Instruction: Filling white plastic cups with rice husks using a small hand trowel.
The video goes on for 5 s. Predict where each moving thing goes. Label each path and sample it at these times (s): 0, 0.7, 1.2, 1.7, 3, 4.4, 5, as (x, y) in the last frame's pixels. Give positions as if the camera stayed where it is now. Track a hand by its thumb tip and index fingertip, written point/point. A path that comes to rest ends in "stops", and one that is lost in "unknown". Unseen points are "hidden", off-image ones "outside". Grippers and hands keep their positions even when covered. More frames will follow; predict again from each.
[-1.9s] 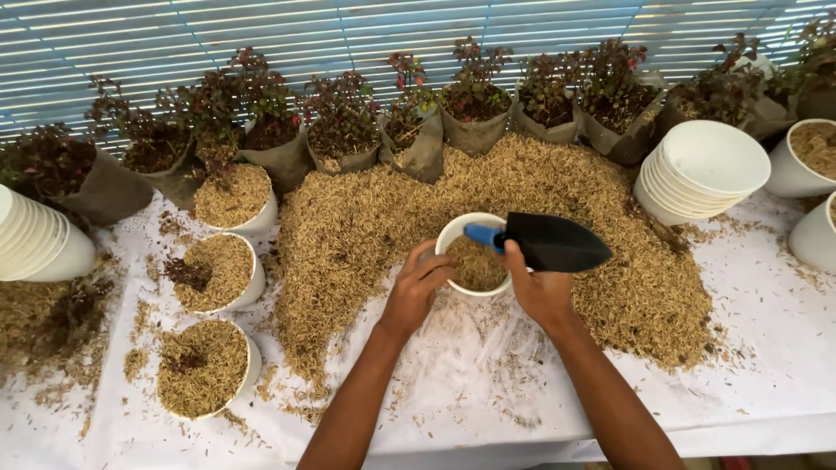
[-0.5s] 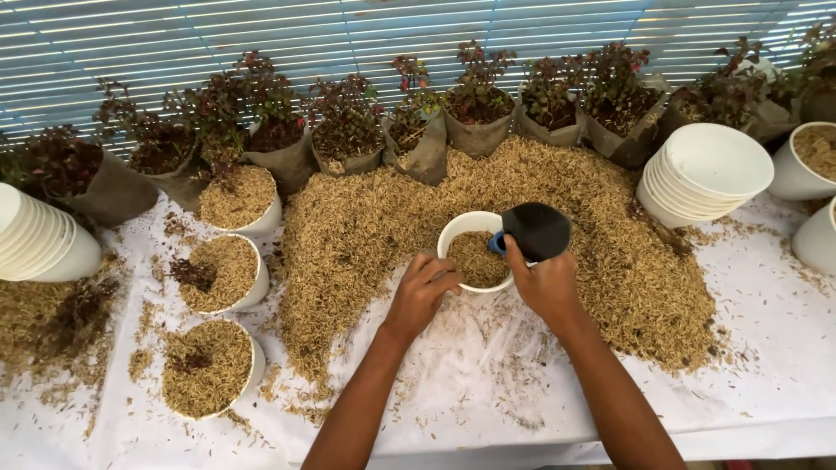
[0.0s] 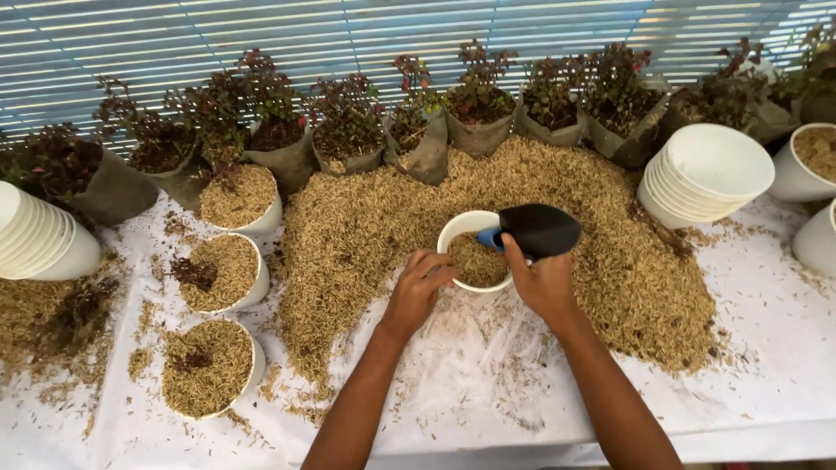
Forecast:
black hand trowel with blue handle: (530, 232) (540, 238) (543, 236) (561, 241) (540, 249) (559, 243) (526, 249)
left hand: (455, 277)/(459, 275) (457, 276)/(460, 273) (459, 278)/(462, 270) (457, 275)/(456, 258) (462, 280)/(454, 256) (462, 280)/(458, 267) (459, 278)/(455, 266)
right hand: (499, 236)/(499, 231) (510, 238)/(515, 243) (513, 237)/(515, 232) (524, 245)/(535, 228) (505, 252)/(520, 232) (518, 242)/(535, 229) (494, 253)/(501, 240)

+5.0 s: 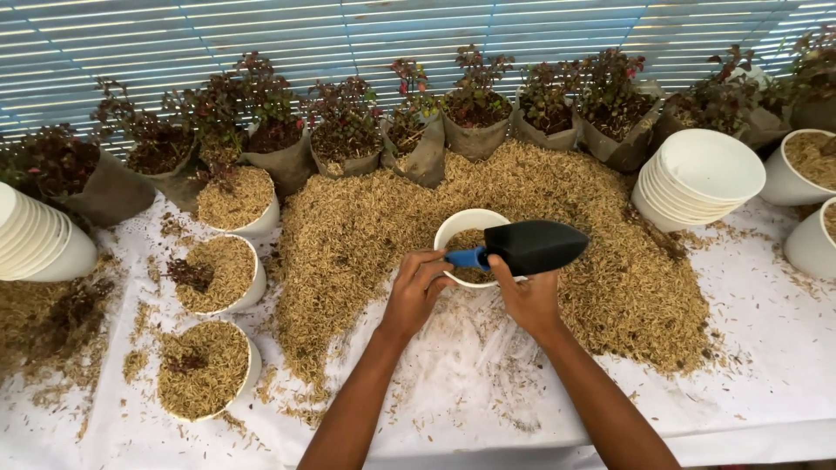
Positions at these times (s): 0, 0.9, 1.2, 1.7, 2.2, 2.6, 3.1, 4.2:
black hand trowel with blue handle: (520, 249) (558, 240) (541, 239) (544, 242) (542, 247) (543, 237) (543, 240) (536, 246)
right hand: (488, 254)/(495, 240) (517, 246)/(524, 244) (508, 242)/(510, 258) (501, 243)/(509, 233) (496, 251)/(498, 247) (506, 243)/(505, 275) (508, 242)/(500, 267) (494, 247)/(494, 244)

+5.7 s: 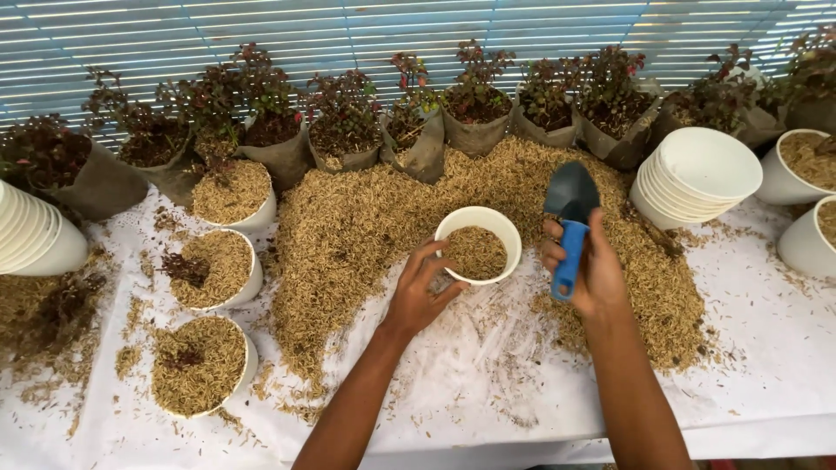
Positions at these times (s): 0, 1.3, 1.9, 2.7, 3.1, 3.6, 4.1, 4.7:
black hand trowel with blue handle: (571, 219) (568, 261) (565, 256) (571, 264) (528, 236) (556, 190) (549, 234) (561, 233)
left hand: (467, 282)/(453, 267) (447, 283)/(435, 260) (452, 283)/(437, 252) (455, 283)/(440, 251) (457, 283)/(444, 243) (464, 282)/(446, 243) stops
right hand: (604, 203)/(555, 213) (576, 297)/(578, 274) (583, 294)/(590, 268) (580, 302)/(584, 278) (553, 271)/(549, 245) (543, 218)/(539, 209) (528, 237)/(519, 241) (525, 233)/(521, 236)

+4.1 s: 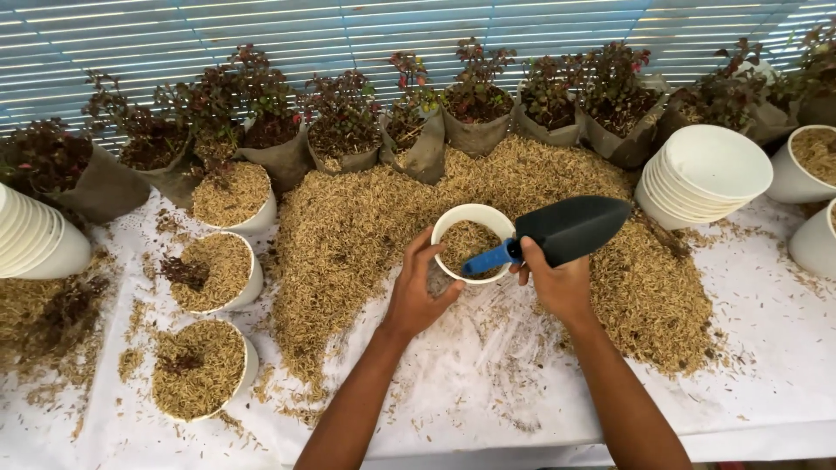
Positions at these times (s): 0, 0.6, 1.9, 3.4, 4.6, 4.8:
black hand trowel with blue handle: (549, 235) (561, 234) (538, 246) (551, 243) (529, 251) (527, 251)
right hand: (527, 238)/(517, 242) (524, 234)/(520, 237) (504, 258)/(502, 236) (523, 243)/(513, 280) (497, 258)/(494, 265) (490, 264)/(490, 255)

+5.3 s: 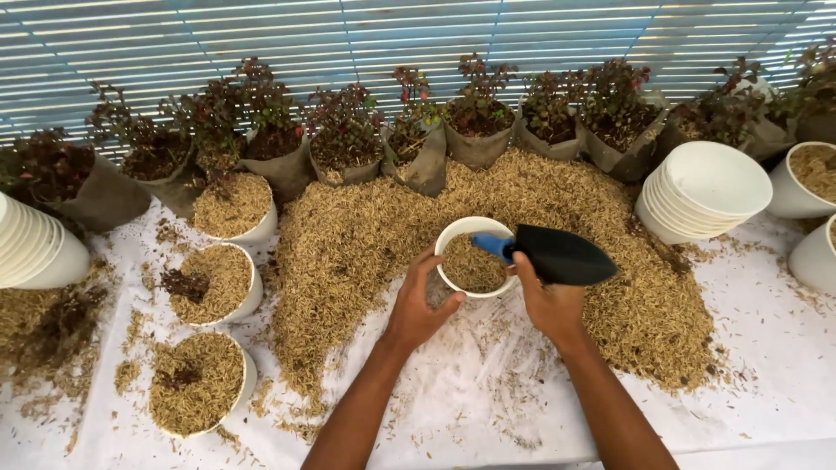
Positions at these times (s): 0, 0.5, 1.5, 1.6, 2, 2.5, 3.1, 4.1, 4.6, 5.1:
black hand trowel with blue handle: (545, 253) (569, 256) (545, 253) (555, 257) (542, 261) (543, 262) (527, 267) (560, 258) (549, 255) (528, 265)
right hand: (516, 253)/(513, 251) (530, 261)/(536, 246) (506, 261)/(513, 248) (516, 258)/(520, 250) (514, 262)/(503, 290) (508, 269)/(514, 249) (490, 271)/(482, 271) (530, 252)/(522, 283) (520, 260)/(528, 237) (498, 271)/(488, 289)

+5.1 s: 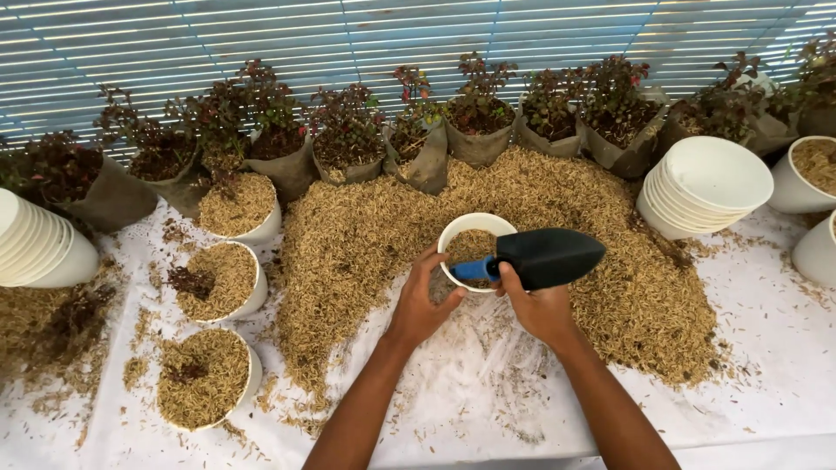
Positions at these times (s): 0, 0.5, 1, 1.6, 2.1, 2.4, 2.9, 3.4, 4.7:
black hand trowel with blue handle: (529, 260) (565, 252) (554, 254) (584, 235) (557, 257) (528, 301) (538, 266) (546, 259) (568, 267)
white plastic cup with rice husks: (478, 253) (479, 254) (478, 254) (479, 255) (465, 254) (442, 242) (459, 252) (473, 258) (475, 258)
left hand: (463, 293)/(446, 258) (463, 293)/(446, 260) (463, 293)/(446, 259) (463, 291)/(452, 261) (451, 285)/(437, 263) (428, 282)/(418, 258) (437, 287)/(431, 262) (448, 289)/(446, 263) (458, 288)/(439, 252)
right hand: (499, 266)/(490, 284) (527, 254)/(530, 247) (524, 250)/(512, 263) (583, 231)/(574, 216) (562, 275)/(557, 267) (543, 338)/(533, 316) (542, 289)/(543, 267) (559, 289)/(557, 262) (576, 303)/(579, 276)

